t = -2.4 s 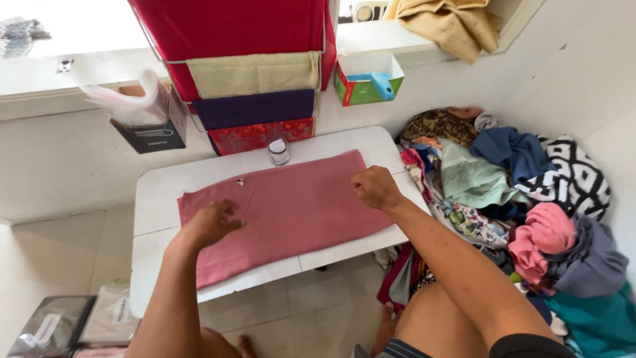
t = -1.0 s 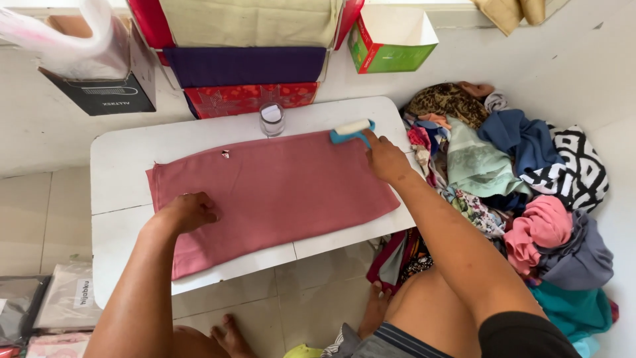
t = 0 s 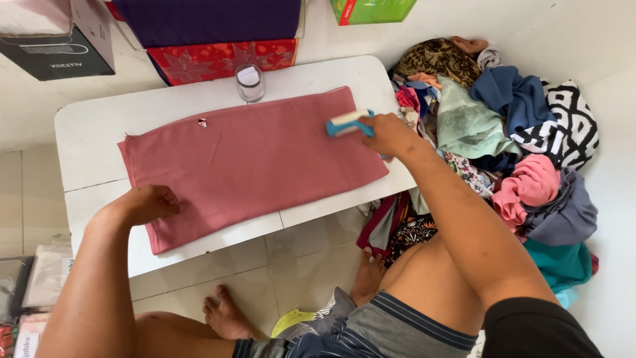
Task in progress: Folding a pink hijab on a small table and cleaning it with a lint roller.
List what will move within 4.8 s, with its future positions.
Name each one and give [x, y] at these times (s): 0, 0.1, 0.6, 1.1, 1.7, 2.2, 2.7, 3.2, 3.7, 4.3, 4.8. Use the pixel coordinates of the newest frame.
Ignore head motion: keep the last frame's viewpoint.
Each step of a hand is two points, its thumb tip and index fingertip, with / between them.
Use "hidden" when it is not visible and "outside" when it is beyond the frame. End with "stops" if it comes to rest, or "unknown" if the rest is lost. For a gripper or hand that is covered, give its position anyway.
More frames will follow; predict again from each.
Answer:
blue lint roller with white roll: [352, 125] [362, 150] [368, 157] [267, 188] [354, 161] [368, 156] [317, 172] [185, 223] [142, 240] [265, 170] [328, 149]
left hand: [175, 210]/[174, 210] [175, 216]/[176, 218] [176, 236]/[167, 239] [196, 227]/[188, 175] [193, 240]/[188, 177] [192, 241]/[187, 177] [170, 247]/[164, 179] [144, 195]/[130, 168] [152, 185]/[141, 165] [161, 231]/[153, 205] [158, 230]/[152, 202]
right hand: [366, 137]/[359, 121] [378, 154]/[369, 141] [389, 156]/[374, 147] [300, 186]/[276, 181] [389, 159]/[365, 151] [405, 153]/[380, 146] [348, 162]/[326, 161] [219, 217]/[193, 218] [177, 235]/[158, 237] [296, 164]/[273, 160] [364, 138]/[337, 138]

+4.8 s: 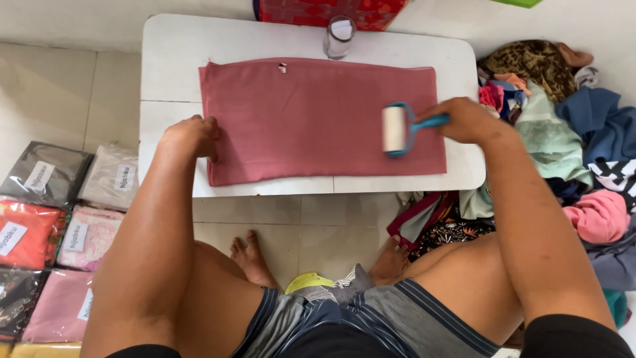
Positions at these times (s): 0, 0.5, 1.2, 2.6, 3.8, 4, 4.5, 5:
blue lint roller with white roll: [400, 128] [442, 124] [300, 114] [238, 90] [215, 79] [233, 78] [415, 84] [422, 119]
left hand: [216, 163]/[214, 135] [211, 156]/[213, 138] [218, 177]/[222, 105] [210, 107]/[219, 77] [199, 89]/[196, 56] [210, 96]/[205, 64] [226, 115]/[216, 81] [224, 114]/[215, 86]
right hand: [444, 126]/[415, 119] [489, 118]/[454, 118] [324, 113]/[307, 107] [263, 87]/[244, 81] [241, 83]/[218, 74] [260, 81]/[240, 73] [446, 83]/[428, 76] [441, 122]/[438, 113]

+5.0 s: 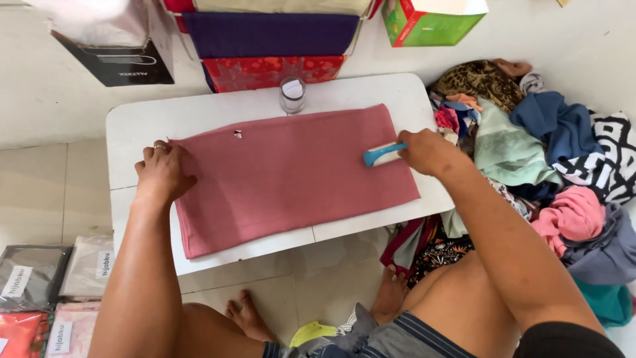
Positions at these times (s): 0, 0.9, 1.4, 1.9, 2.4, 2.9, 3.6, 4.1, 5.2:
blue lint roller with white roll: [385, 154] [388, 157] [396, 179] [356, 176] [344, 161] [350, 181] [335, 143] [221, 163] [332, 135]
left hand: [195, 182]/[182, 158] [210, 189]/[198, 167] [228, 188]/[218, 163] [223, 208]/[212, 194] [209, 199]/[202, 190] [212, 202]/[204, 191] [207, 206]/[195, 179] [191, 186]/[183, 169] [199, 191]/[190, 180]
right hand: [402, 155]/[398, 145] [403, 157]/[402, 154] [403, 180]/[410, 174] [369, 181]/[374, 179] [356, 163]/[361, 157] [358, 183]/[365, 181] [360, 134]/[346, 127] [241, 156]/[228, 150] [356, 126]/[337, 119]

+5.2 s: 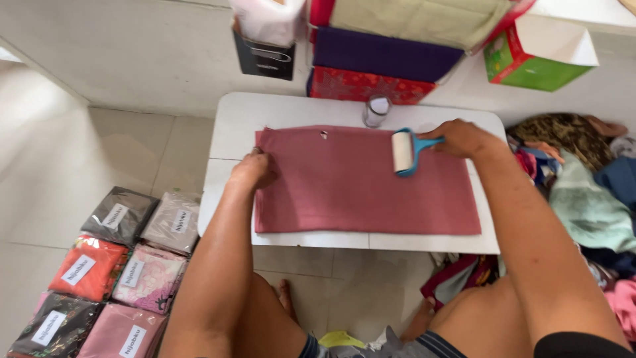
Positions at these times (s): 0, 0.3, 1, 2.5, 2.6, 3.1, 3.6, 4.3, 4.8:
blue lint roller with white roll: [407, 150] [460, 155] [454, 153] [296, 195] [273, 196] [401, 181] [394, 171] [304, 156] [443, 154]
left hand: [276, 175]/[269, 164] [276, 176]/[268, 166] [279, 178]/[270, 165] [269, 166]/[265, 157] [270, 163]/[266, 154] [275, 189]/[267, 174] [268, 177]/[264, 168] [264, 166]/[259, 150] [277, 171]/[267, 163]
right hand: [433, 146]/[416, 137] [488, 155]/[476, 144] [470, 170]/[469, 155] [316, 195]/[299, 189] [293, 198]/[276, 191] [429, 183]/[419, 174] [418, 173]/[406, 163] [328, 158]/[323, 153] [473, 152]/[456, 145]

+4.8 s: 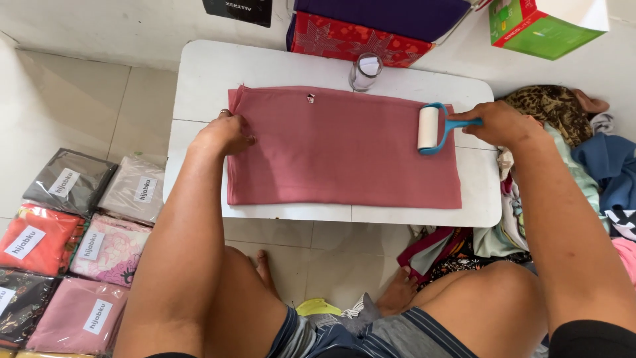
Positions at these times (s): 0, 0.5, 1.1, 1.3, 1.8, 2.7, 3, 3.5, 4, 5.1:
pink hijab: [343, 148] [343, 148] [343, 148] [343, 148] [343, 148] [343, 148] [343, 148] [350, 154] [358, 161] [356, 146]
blue lint roller with white roll: [433, 127] [281, 112] [378, 115] [449, 122] [569, 6] [575, 13] [578, 42] stops
left hand: [254, 139]/[243, 130] [241, 125]/[231, 103] [255, 136]/[245, 115] [257, 134]/[243, 114] [255, 123]/[242, 99] [247, 109]/[248, 86] [248, 107]/[250, 88] [246, 107]/[252, 104] [240, 119]/[247, 113] [224, 170]/[227, 165]
right hand: [465, 127]/[448, 118] [309, 112]/[288, 103] [411, 116]/[393, 106] [481, 124]/[464, 114] [584, 47]/[605, 5] [577, 29]/[596, 14] outside [423, 118]/[421, 102] [461, 153]/[465, 144] [453, 201]/[449, 193]

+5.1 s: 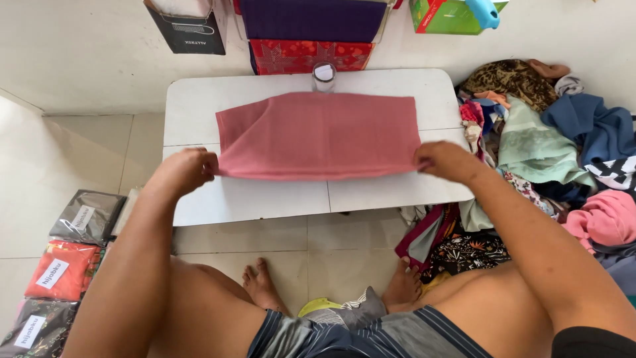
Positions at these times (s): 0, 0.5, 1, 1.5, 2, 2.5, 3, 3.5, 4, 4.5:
pink hijab: [318, 137] [319, 159] stops
blue lint roller with white roll: [480, 10] [480, 10] [480, 10] [480, 10] [480, 10] [480, 10] [480, 10] [458, 1] [424, 125] [411, 109]
left hand: [209, 179]/[210, 174] [240, 210]/[230, 201] [224, 166]/[230, 141] [227, 156]/[233, 132] [235, 173]/[236, 135] [223, 212]/[233, 145] [222, 210]/[236, 148] [295, 170]/[300, 138] [281, 168]/[278, 145] [253, 166]/[244, 148]
right hand: [423, 175]/[418, 168] [422, 205]/[418, 194] [400, 159]/[393, 123] [403, 157]/[391, 123] [400, 155]/[388, 120] [418, 195]/[393, 137] [408, 204]/[397, 143] [461, 13]/outside [443, 136]/[446, 118] [424, 127]/[425, 110]

